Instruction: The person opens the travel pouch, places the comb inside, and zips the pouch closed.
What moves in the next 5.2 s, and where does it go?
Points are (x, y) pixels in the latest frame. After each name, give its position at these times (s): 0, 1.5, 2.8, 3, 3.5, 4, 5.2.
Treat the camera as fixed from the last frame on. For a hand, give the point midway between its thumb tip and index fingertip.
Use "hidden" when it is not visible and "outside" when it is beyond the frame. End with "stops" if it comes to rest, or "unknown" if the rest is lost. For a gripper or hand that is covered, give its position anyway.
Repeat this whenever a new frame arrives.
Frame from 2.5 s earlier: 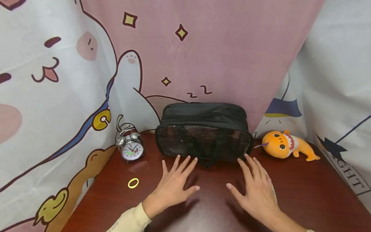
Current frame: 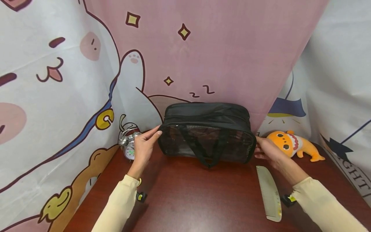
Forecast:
right hand: (254, 140) (259, 123) (237, 108) (231, 107) (224, 107) (213, 105) (189, 106)

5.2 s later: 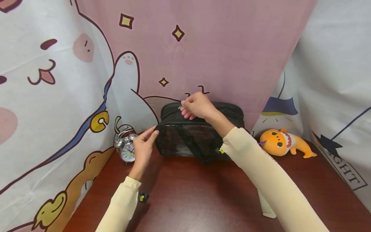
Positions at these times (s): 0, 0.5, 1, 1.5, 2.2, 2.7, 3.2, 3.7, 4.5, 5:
left hand: (161, 128) (160, 129) (161, 129) (160, 129) (161, 128) (167, 107) (190, 109) (194, 114) stops
right hand: (185, 106) (177, 110) (176, 110) (174, 110) (189, 101) (229, 103) (260, 134) (270, 163) (274, 182) (273, 188)

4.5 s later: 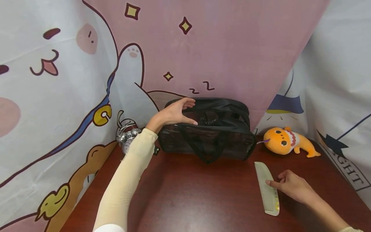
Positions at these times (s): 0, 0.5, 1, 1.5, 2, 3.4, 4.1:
right hand: (278, 181) (277, 187) (275, 187) (277, 184) (275, 187) (270, 194) (272, 193)

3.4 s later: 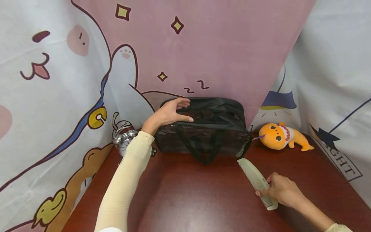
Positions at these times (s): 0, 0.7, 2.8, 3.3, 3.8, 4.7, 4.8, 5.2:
cream plastic comb: (258, 182) (260, 184) hidden hidden (247, 110) (204, 87) (202, 85) (203, 97)

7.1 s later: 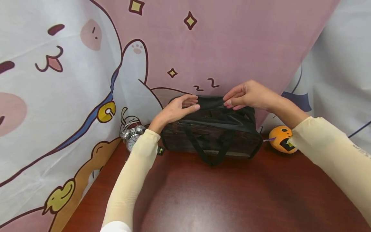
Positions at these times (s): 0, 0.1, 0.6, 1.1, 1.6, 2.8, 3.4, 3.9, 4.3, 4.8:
left hand: (202, 101) (198, 95) (177, 98) (174, 119) (173, 120) stops
right hand: (230, 101) (230, 100) (223, 100) (204, 106) (185, 111) (181, 116) (183, 115) (185, 111) (187, 111) (189, 113)

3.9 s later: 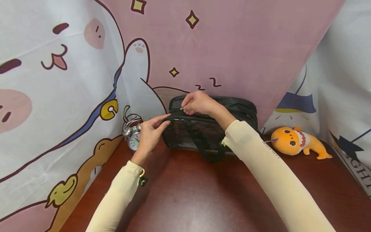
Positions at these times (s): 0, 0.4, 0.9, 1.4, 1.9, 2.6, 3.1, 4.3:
right hand: (187, 109) (188, 109) (190, 111) (196, 104) (216, 98) (244, 101) (266, 113) (270, 137)

